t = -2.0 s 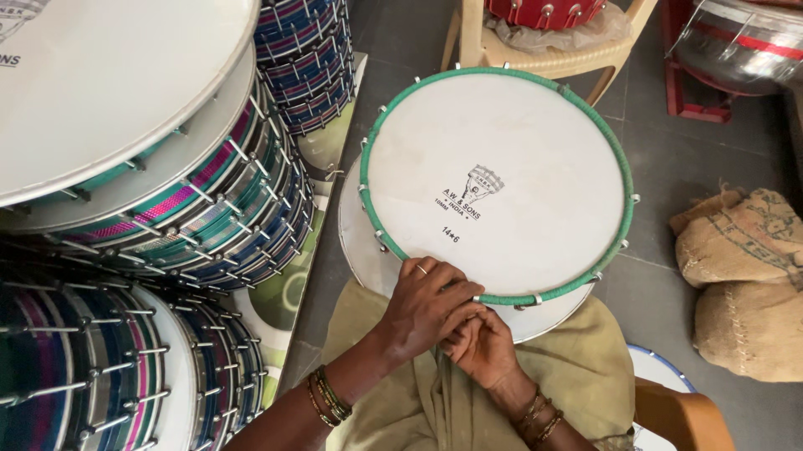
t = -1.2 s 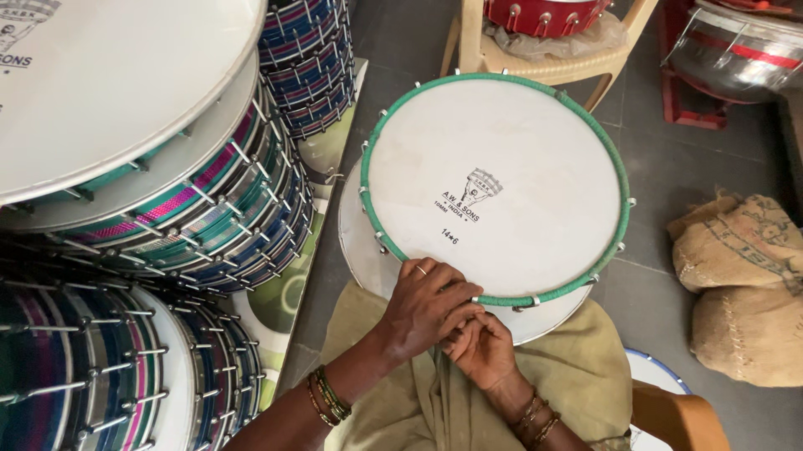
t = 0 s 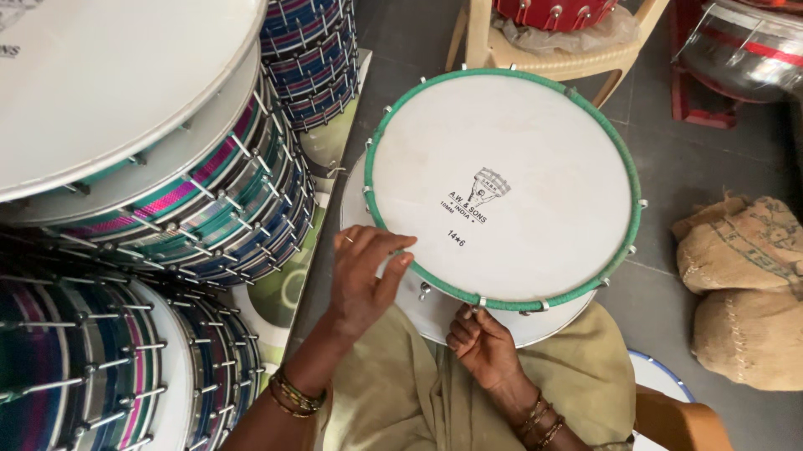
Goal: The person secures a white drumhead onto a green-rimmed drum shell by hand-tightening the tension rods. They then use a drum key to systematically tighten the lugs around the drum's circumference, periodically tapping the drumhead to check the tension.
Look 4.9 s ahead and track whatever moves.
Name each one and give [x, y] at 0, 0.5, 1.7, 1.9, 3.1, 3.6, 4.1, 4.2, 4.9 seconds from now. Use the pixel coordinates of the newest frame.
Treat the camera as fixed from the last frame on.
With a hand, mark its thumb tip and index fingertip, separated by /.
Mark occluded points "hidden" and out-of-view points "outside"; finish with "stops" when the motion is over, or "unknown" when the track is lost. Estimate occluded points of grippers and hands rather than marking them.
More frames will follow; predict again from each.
left hand: [410, 252]/[411, 241] [415, 309]/[417, 283] [426, 299]/[427, 289] [428, 295]/[430, 284] [417, 296]/[415, 283] [418, 305]/[421, 288] [424, 309]/[428, 290] [427, 311]/[429, 295] [416, 309]/[435, 277]
right hand: [483, 306]/[467, 317] [493, 306]/[481, 313] [493, 305]/[474, 313] [491, 306]/[475, 310] [444, 321]/[442, 298] [433, 330]/[442, 285] [439, 343]/[446, 297] [437, 349]/[440, 305] [437, 332]/[437, 298]

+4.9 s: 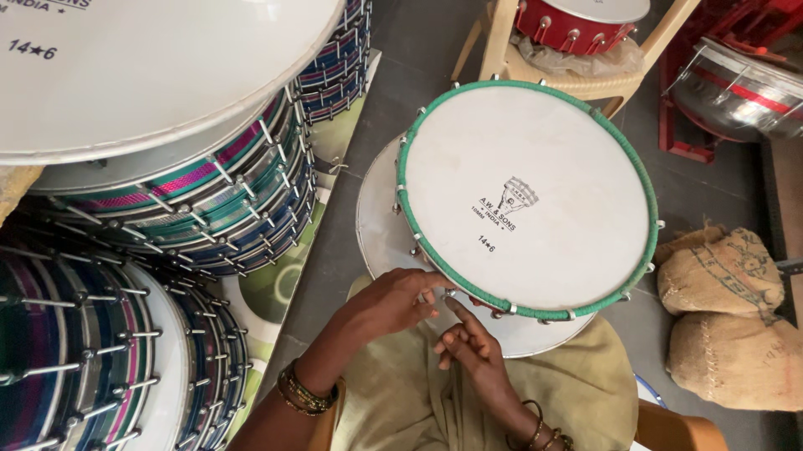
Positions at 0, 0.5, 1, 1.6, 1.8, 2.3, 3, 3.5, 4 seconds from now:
right hand: [450, 337]/[448, 303] [469, 329]/[453, 302] [466, 327]/[454, 303] [467, 330]/[454, 297] [474, 328]/[456, 297] [488, 317]/[456, 296] [476, 333]/[456, 296] stops

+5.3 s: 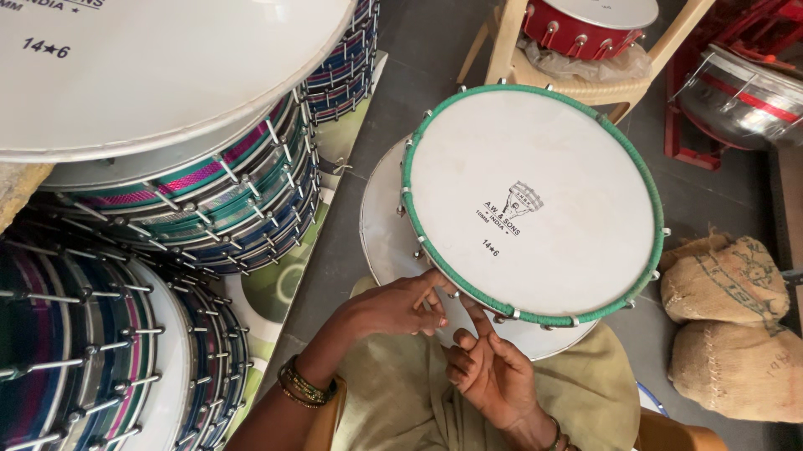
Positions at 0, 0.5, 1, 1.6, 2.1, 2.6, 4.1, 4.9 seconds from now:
metal hook tension rod: [455, 294] [457, 296] [457, 299] [454, 301] [447, 290] [449, 297] [438, 283] [439, 283]
left hand: [449, 326]/[451, 287] [448, 314]/[450, 296] [444, 313]/[453, 301] [457, 309]/[443, 301] [450, 299]/[446, 281] [459, 304]/[441, 292] [445, 291]/[440, 298] [448, 292]/[440, 298]
right hand: [494, 336]/[462, 297] [493, 331]/[462, 297] [475, 344]/[459, 298] [471, 353]/[461, 310] [464, 309]/[447, 309] [453, 310]/[444, 306] [450, 295]/[442, 294] [435, 308]/[420, 310]

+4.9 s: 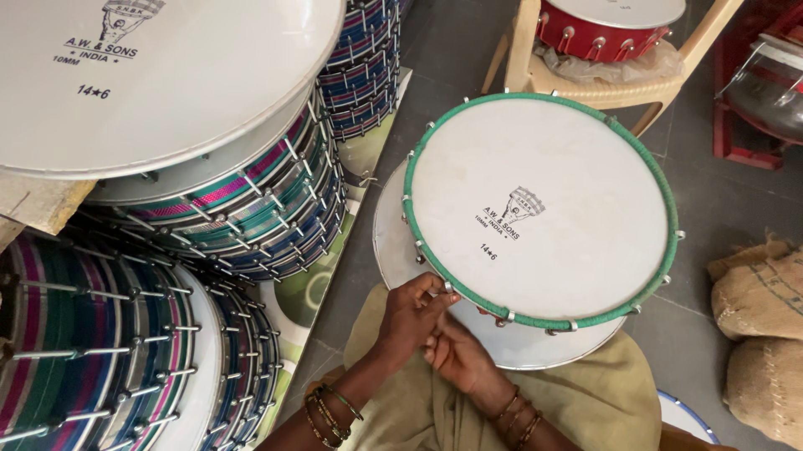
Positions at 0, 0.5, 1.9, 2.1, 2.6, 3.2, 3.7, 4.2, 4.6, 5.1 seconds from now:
left hand: [453, 295]/[446, 301] [449, 295]/[444, 300] [451, 295]/[455, 279] stops
right hand: [447, 312]/[433, 314] [461, 305]/[438, 315] [453, 304]/[449, 304] [453, 307]/[448, 307] [462, 305]/[453, 305] [456, 313]/[448, 311] [456, 317]/[449, 314] [461, 303]/[451, 304] stops

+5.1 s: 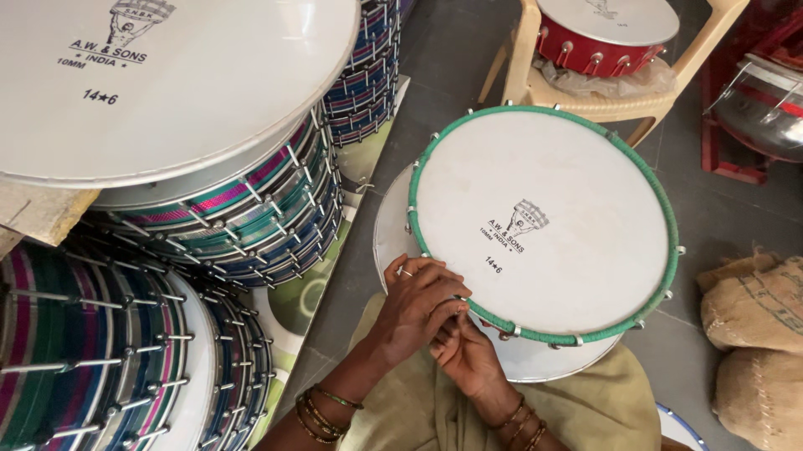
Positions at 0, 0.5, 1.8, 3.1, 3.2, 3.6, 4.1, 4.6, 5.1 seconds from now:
metal hook tension rod: [462, 299] [461, 299] [474, 309] [503, 327] [501, 325] [499, 327] [499, 328] [499, 329] [465, 303]
left hand: [461, 304]/[465, 294] [463, 304]/[463, 295] [472, 318]/[477, 302] [502, 335]/[501, 321] [499, 333]/[500, 324] [497, 335]/[497, 324] [498, 334]/[499, 325] [499, 335]/[499, 324] [460, 311]/[463, 295]
right hand: [465, 309]/[455, 317] [464, 310]/[453, 320] [477, 321]/[468, 324] [499, 331]/[491, 340] [498, 331]/[489, 341] [494, 335]/[486, 336] [496, 332]/[487, 341] [493, 333]/[481, 340] [492, 371]/[483, 375]

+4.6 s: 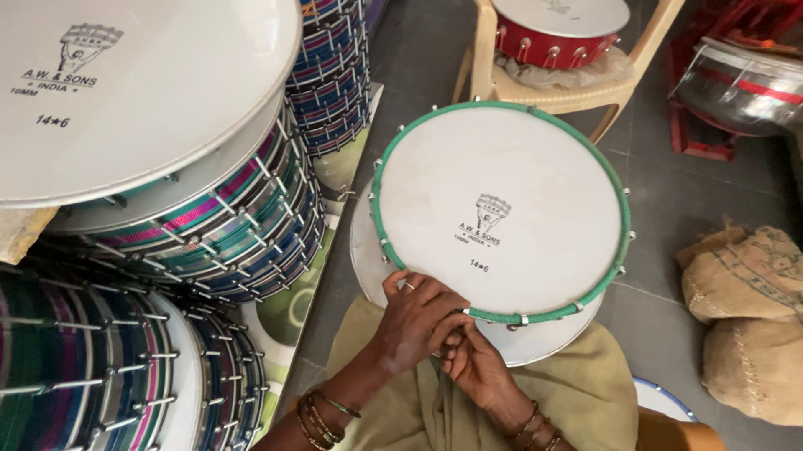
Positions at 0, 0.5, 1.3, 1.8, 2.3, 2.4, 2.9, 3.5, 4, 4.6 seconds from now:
green-rimmed drum with white head: [501, 210] [500, 208] [484, 208] [471, 212] [465, 215] [466, 212] [472, 212] [480, 207] stops
metal hook tension rod: [465, 312] [429, 289] hidden hidden hidden hidden hidden hidden hidden hidden
metal hook tension rod: hidden hidden hidden hidden [536, 329] [536, 329] [516, 330] [543, 342] [531, 335] [542, 337]
left hand: [465, 317]/[464, 307] [426, 297]/[427, 282] [506, 264]/[503, 237] [577, 286]/[587, 244] [510, 324]/[537, 289] [499, 327]/[526, 293] [507, 334]/[521, 290] [519, 355]/[520, 340] [523, 356]/[505, 318] [514, 348]/[511, 324]
right hand: [470, 320]/[459, 329] [468, 356]/[462, 361] [528, 372]/[522, 363] [545, 373]/[538, 361] [543, 371]/[539, 354] [540, 369]/[535, 353] [511, 351]/[494, 320] [504, 329]/[495, 332] [510, 347]/[495, 327] [521, 325]/[525, 334]

